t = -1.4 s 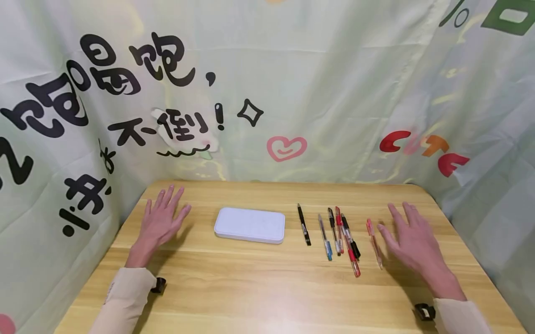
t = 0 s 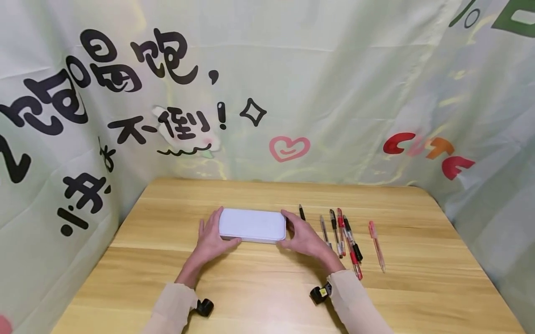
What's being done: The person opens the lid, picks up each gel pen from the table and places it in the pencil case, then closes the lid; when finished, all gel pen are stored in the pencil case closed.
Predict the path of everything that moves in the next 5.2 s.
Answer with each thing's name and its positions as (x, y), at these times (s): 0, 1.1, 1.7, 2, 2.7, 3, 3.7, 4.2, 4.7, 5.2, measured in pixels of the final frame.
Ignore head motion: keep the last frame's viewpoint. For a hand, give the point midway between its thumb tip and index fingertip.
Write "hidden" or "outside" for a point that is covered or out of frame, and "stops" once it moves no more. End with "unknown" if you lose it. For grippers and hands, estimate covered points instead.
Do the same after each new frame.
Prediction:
pink gel pen: (377, 246) (377, 246) (377, 246) (377, 246) (377, 246) (377, 246) (376, 245) (375, 244) (371, 235) (351, 230)
right hand: (284, 227) (285, 229) (287, 223) (288, 221) (288, 221) (297, 219) (368, 219) (379, 240) (376, 235) (355, 226)

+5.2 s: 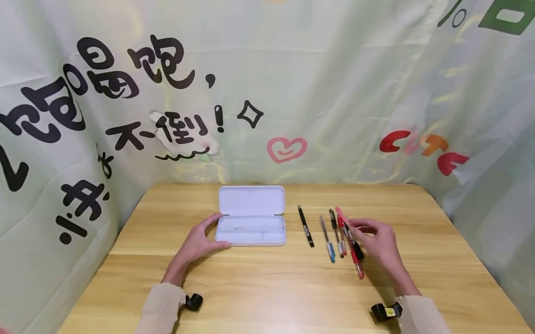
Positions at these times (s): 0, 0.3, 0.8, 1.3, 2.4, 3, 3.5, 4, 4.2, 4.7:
pink gel pen: (352, 228) (337, 222) (309, 215) (275, 212) (248, 224) stops
right hand: (355, 225) (341, 222) (309, 213) (277, 211) (252, 223) (292, 217) (328, 219) (355, 233) (359, 237) (362, 240)

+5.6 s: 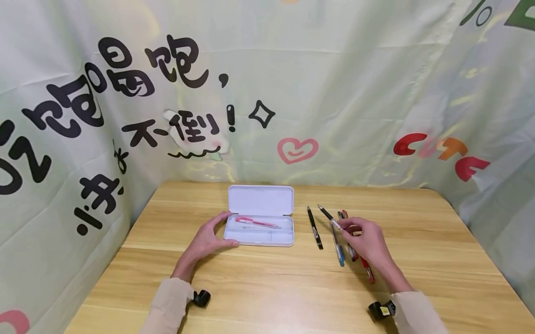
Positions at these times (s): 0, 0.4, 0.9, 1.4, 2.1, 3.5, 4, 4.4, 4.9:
black and white gel pen: (338, 225) (318, 222) (285, 215) (265, 212) (254, 226) stops
right hand: (345, 229) (323, 224) (294, 218) (273, 216) (265, 227) (328, 220) (360, 228) (364, 243) (370, 244)

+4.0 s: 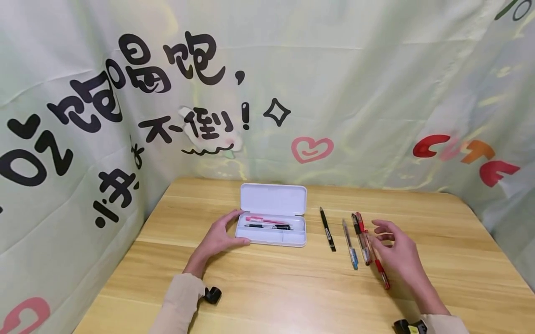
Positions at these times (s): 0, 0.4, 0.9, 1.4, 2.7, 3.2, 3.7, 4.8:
red and clear gel pen: (377, 261) (378, 262) (385, 257) (375, 241) (285, 211) (269, 217) (271, 221) (271, 221)
right hand: (376, 231) (379, 246) (385, 248) (373, 233) (291, 214) (280, 218) (286, 216) (360, 217)

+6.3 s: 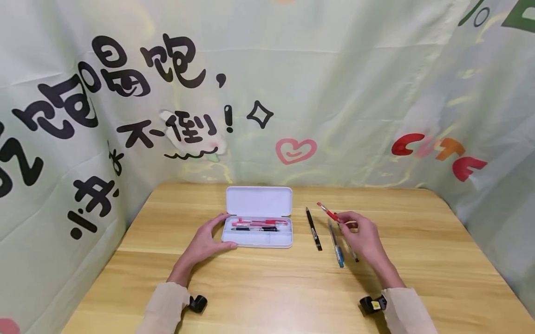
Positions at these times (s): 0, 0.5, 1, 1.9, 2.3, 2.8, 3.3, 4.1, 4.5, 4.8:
red and clear gel pen: (339, 221) (310, 217) (281, 215) (261, 221) stops
clear gel pen with black grip: (345, 237) (345, 237) (345, 237) (345, 237) (345, 237) (345, 237) (345, 237) (348, 231) (344, 217) (329, 216)
right hand: (343, 221) (317, 219) (290, 217) (271, 220) (286, 217) (316, 217) (345, 217) (351, 232) (348, 217) (337, 220)

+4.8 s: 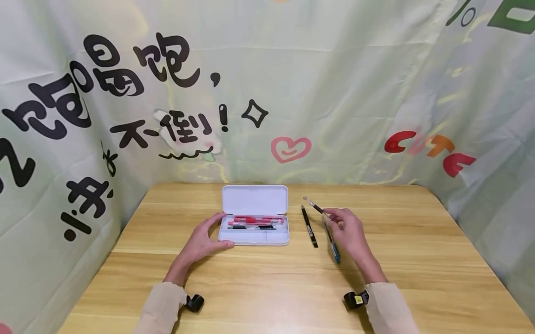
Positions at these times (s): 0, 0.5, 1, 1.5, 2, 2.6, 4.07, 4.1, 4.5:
clear gel pen with black grip: (324, 213) (287, 217) (261, 221) (254, 226) stops
clear gel pen with blue cap: (331, 239) (331, 239) (331, 239) (331, 239) (331, 239) (331, 239) (312, 222) (311, 222) (285, 217)
right hand: (333, 217) (299, 219) (271, 221) (264, 227) (279, 219) (326, 219) (314, 219) (312, 220) (289, 218)

